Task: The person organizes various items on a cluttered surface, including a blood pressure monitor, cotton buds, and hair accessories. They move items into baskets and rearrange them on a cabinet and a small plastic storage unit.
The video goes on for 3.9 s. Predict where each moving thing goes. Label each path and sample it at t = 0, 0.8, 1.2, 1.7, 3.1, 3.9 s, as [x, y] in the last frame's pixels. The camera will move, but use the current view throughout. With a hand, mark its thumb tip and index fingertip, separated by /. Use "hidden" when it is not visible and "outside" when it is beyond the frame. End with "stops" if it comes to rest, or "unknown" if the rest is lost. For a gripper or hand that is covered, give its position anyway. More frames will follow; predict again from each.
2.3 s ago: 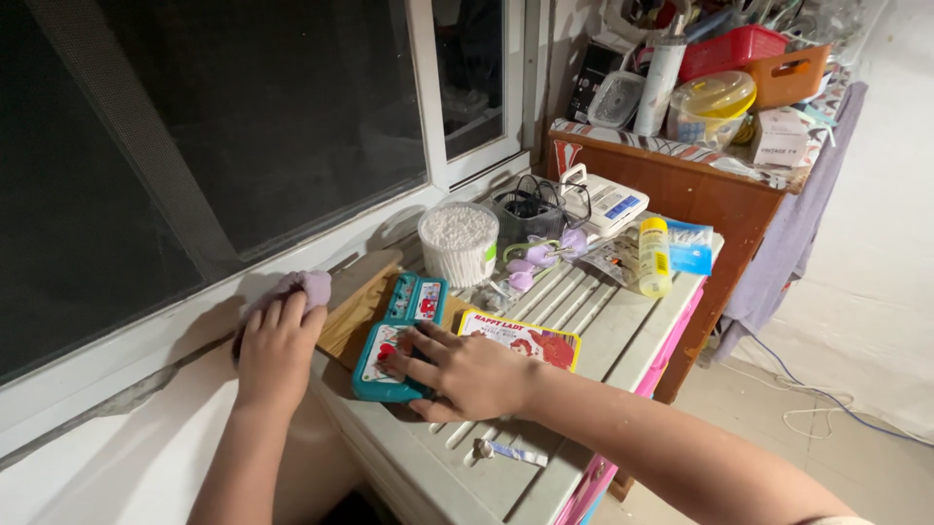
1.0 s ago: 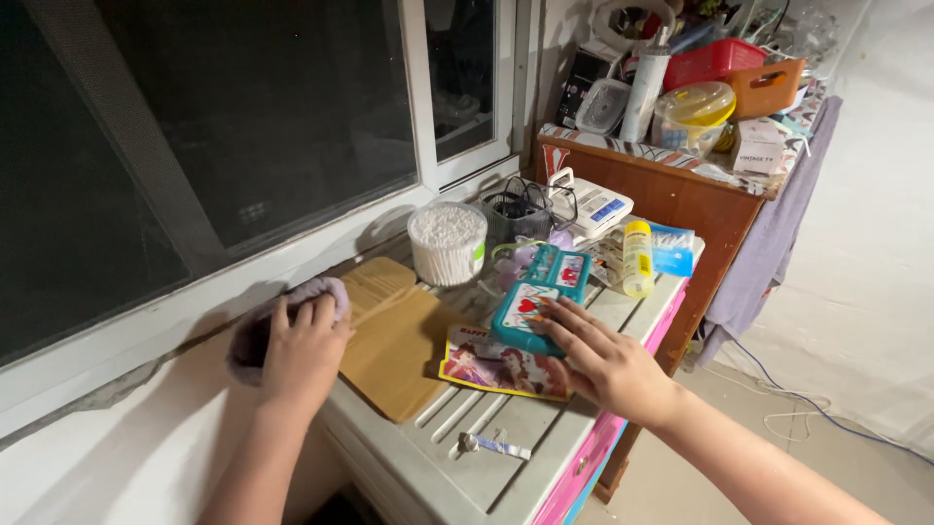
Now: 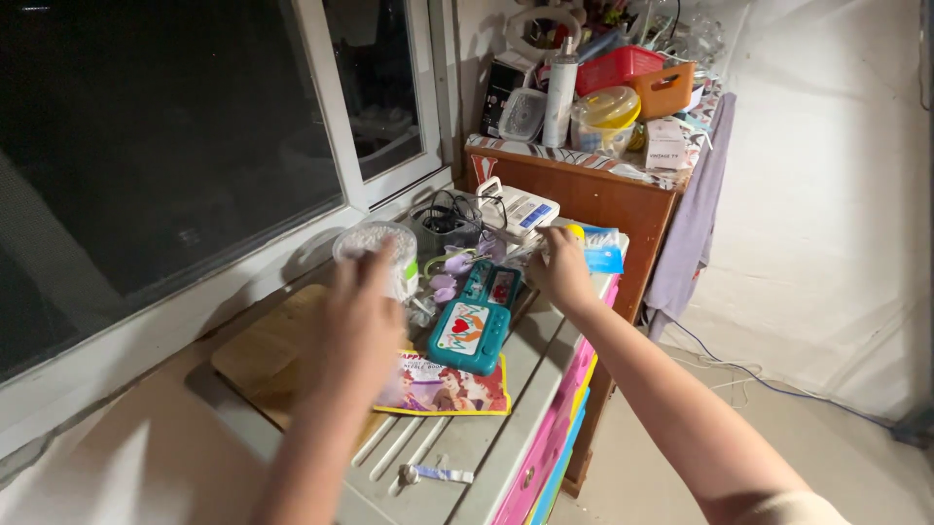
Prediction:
fluffy lilac headband: hidden [443, 371] [454, 328] stops
white device with handle and blue label: [517, 209] [515, 186] [540, 108] [438, 200] [351, 191] [324, 246]
white cardboard box: hidden [524, 205] [524, 205] [524, 205] [523, 181] [498, 194]
left hand: [390, 303]/[388, 254] [434, 304]/[412, 297] [444, 284]/[406, 247] [431, 238]/[415, 200] [364, 218]/[342, 207] [321, 256]/[340, 241]
right hand: [538, 254]/[539, 230] [546, 191]/[520, 174] [553, 136]/[529, 106] [516, 172]/[518, 152] [546, 164]/[542, 168] [553, 189]/[521, 194]

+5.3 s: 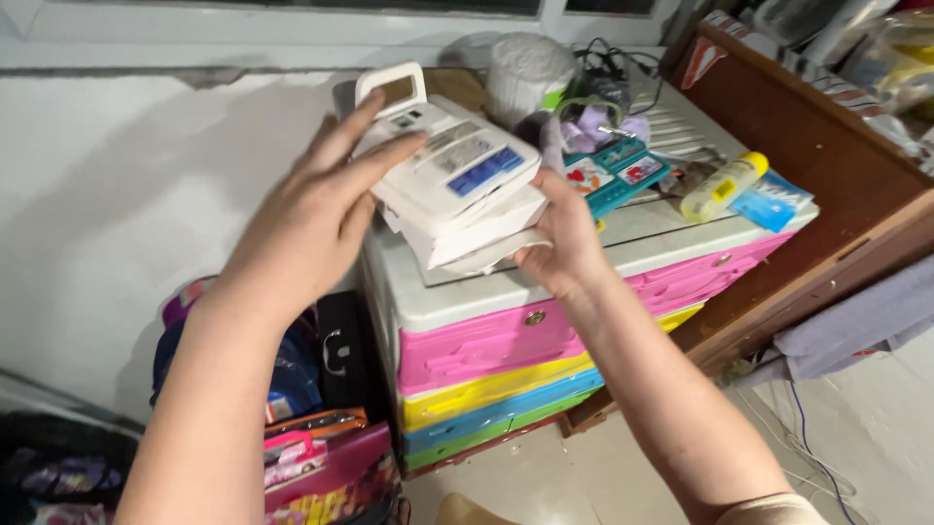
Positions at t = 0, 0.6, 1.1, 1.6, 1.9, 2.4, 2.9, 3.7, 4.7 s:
white device with handle and blue label: [445, 155] [461, 98] [430, 79] [423, 84] [423, 85] [419, 82] [423, 75] [436, 109] [471, 99]
white cardboard box: [470, 230] [485, 185] [466, 158] [463, 162] [463, 162] [464, 153] [469, 147] [455, 188] [461, 179]
black power adapter with cord: [603, 76] [603, 76] [603, 76] [604, 89] [605, 95] [658, 15] outside [767, 9] [654, 125]
bunch of black straps: hidden hidden hidden hidden hidden [634, 52] outside outside [621, 17]
left hand: [380, 193]/[417, 138] [422, 101]/[420, 87] [374, 89]/[402, 82] [382, 100]/[378, 88] [382, 101]/[373, 87] [380, 97]/[364, 88] [382, 93]/[372, 77] [414, 104]/[402, 98] [592, 44]/[586, 21]
right hand: [534, 168]/[503, 165] [557, 114]/[502, 127] [621, 89]/[650, 29] [601, 103]/[625, 79] [610, 104]/[632, 87] outside outside outside outside

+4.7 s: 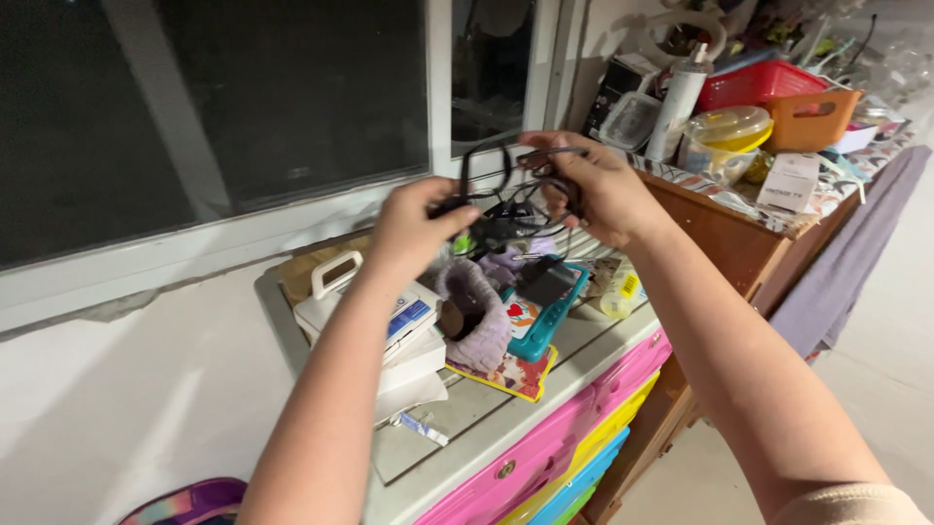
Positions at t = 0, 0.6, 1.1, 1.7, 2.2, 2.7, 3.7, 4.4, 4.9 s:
black power adapter with cord: [544, 281] [571, 294] [590, 303] stops
bunch of black straps: [489, 190] [302, 148] [220, 234] [317, 300] [498, 114] [470, 148] [450, 187] [521, 155] [525, 222]
left hand: [474, 213]/[464, 193] [237, 83]/[243, 95] [207, 133]/[206, 168] [338, 229]/[321, 192] [435, 221]/[416, 193] [461, 204]/[433, 192] [426, 145]/[414, 114] [419, 141]/[423, 138] [546, 245]/[499, 184]
right hand: [559, 142]/[526, 143] [497, 232]/[485, 220] [501, 221]/[471, 199] [508, 173]/[516, 181] [551, 35]/[519, 49] [537, 46]/[505, 58] [541, 180]/[534, 172] [596, 149]/[580, 181] [516, 169]/[508, 196]

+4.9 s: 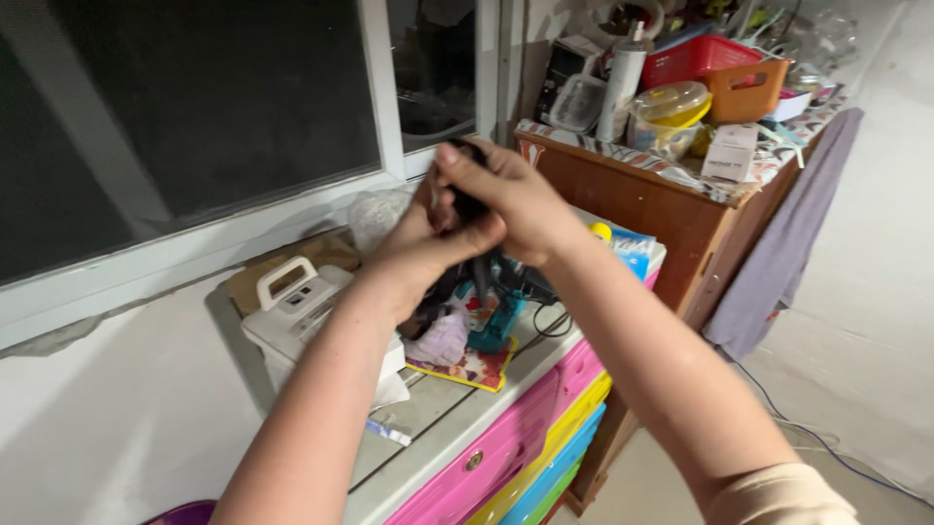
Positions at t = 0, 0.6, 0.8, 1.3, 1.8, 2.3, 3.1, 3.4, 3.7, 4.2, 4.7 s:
bunch of black straps: [467, 204] [482, 212] [490, 177] [587, 113] [576, 99] [568, 117] [519, 182] [512, 201] [483, 203] [428, 190] [403, 189]
red plastic basket: [698, 60] [698, 60] [698, 60] [698, 60] [698, 60] [693, 35] [674, 129] [594, 192] [561, 204] [547, 206] [537, 157]
yellow comb: hidden hidden hidden hidden hidden hidden [706, 127] [606, 189] [566, 202] [546, 202] [523, 234]
white charger with cable: hidden hidden hidden hidden hidden hidden hidden [573, 188] [539, 205] [528, 218] hidden
small white and teal jar: hidden hidden hidden hidden hidden hidden [653, 133] [572, 221] [548, 234] [548, 233] hidden
left hand: [487, 224]/[444, 170] [483, 212]/[480, 225] [479, 125]/[492, 140] [558, 38]/[564, 69] [566, 24]/[568, 52] [565, 33]/[566, 62] [546, 111]/[535, 134] [543, 183]/[518, 183] [512, 181]/[497, 189] [446, 160]/[441, 172] [421, 158]/[413, 165]
right hand: [449, 152]/[446, 180] [538, 170]/[527, 178] [529, 185]/[522, 183] [617, 89]/[598, 91] [754, 46]/[774, 20] [708, 54]/[733, 23] [734, 186]/[761, 155] [653, 249]/[659, 224] [619, 243]/[617, 212] [601, 186]/[596, 161] [564, 185]/[547, 173]

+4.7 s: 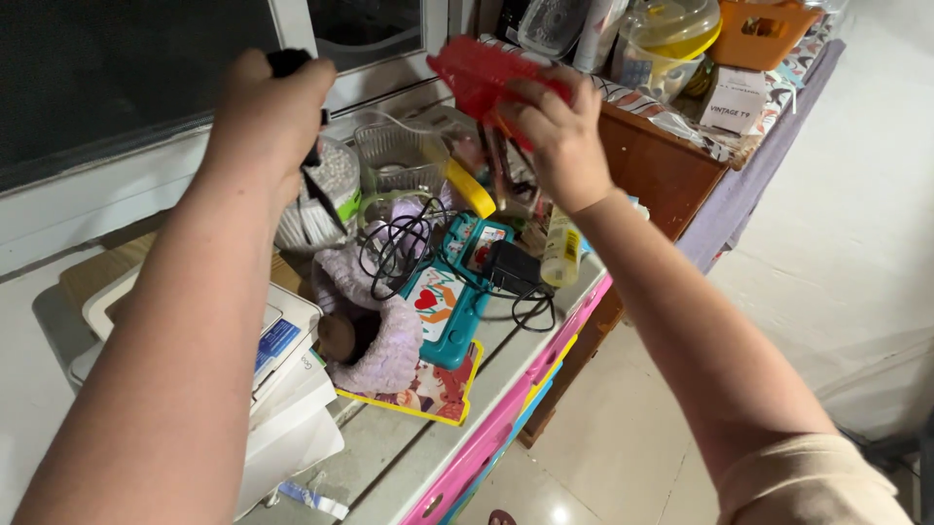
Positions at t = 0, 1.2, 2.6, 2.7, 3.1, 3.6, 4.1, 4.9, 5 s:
bunch of black straps: [304, 117] [623, 235] [646, 227] [643, 227] [644, 237] [668, 248] [715, 257] [701, 261] [698, 267]
red plastic basket: [499, 85] [577, 183] [606, 195] [605, 195] [615, 214] [630, 223] [676, 210] [661, 215] [660, 218]
lilac bow hair accessory with tulips: [406, 226] [406, 226] [529, 28] [542, 34] [706, 44] [639, 206] [689, 210] [676, 220] [673, 224]
left hand: [328, 70]/[316, 79] [651, 196]/[615, 169] [503, 30]/[493, 3] [572, 15]/outside [693, 48]/[672, 33] [636, 170]/[606, 169] [519, 222]/[516, 218] [521, 213]/[507, 184] [562, 184]/[537, 178]
right hand: [526, 121]/[505, 103] [684, 216]/[670, 179] [705, 213]/[691, 179] [698, 214]/[684, 180] [700, 221]/[682, 186] [718, 228]/[702, 195] [774, 240]/[753, 206] [759, 239]/[738, 205] [759, 240]/[736, 205]

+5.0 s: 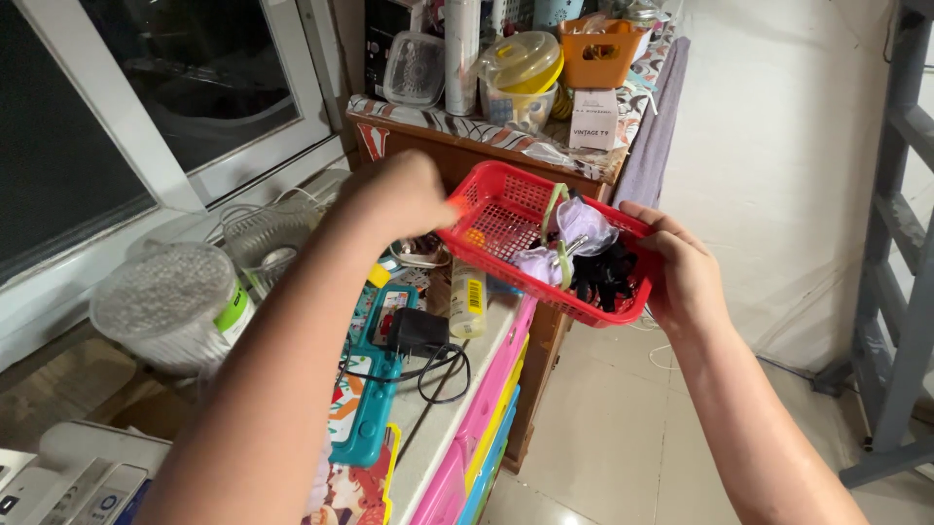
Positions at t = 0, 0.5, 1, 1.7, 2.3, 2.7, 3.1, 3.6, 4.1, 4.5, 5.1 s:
bunch of black straps: [601, 276] [564, 282] [613, 253] [596, 269] [588, 282] [718, 296] [874, 288] [805, 223] [834, 217] [846, 207] [845, 199]
red plastic basket: [546, 242] [498, 258] [546, 235] [530, 254] [528, 271] [643, 288] [785, 262] [762, 202] [776, 191] [787, 174] [813, 182]
lilac bow hair accessory with tulips: [565, 242] [540, 239] [562, 229] [553, 250] [543, 262] [658, 279] [812, 260] [774, 196] [801, 189] [812, 177] [816, 169]
small white box of colorful hair ties: hidden hidden hidden hidden hidden hidden hidden hidden [616, 45] [643, 27] [775, 120]
left hand: [452, 223]/[429, 221] [541, 246]/[509, 215] [344, 318]/[349, 304] [342, 290]/[348, 291] [504, 225]/[490, 220] [614, 191]/[612, 188] [679, 95]/[683, 100] [704, 131]/[695, 110] [637, 62]/[623, 51] [646, 39]/[639, 31] [777, 141]/[781, 142]
right hand: [647, 240]/[621, 209] [602, 247]/[576, 219] [645, 224]/[613, 206] [634, 233]/[601, 216] [621, 243]/[589, 221] [738, 257]/[705, 233] [909, 256]/[880, 227] [843, 211]/[833, 191] [877, 193]/[867, 181] [891, 185]/[875, 177] [904, 167]/[887, 160]

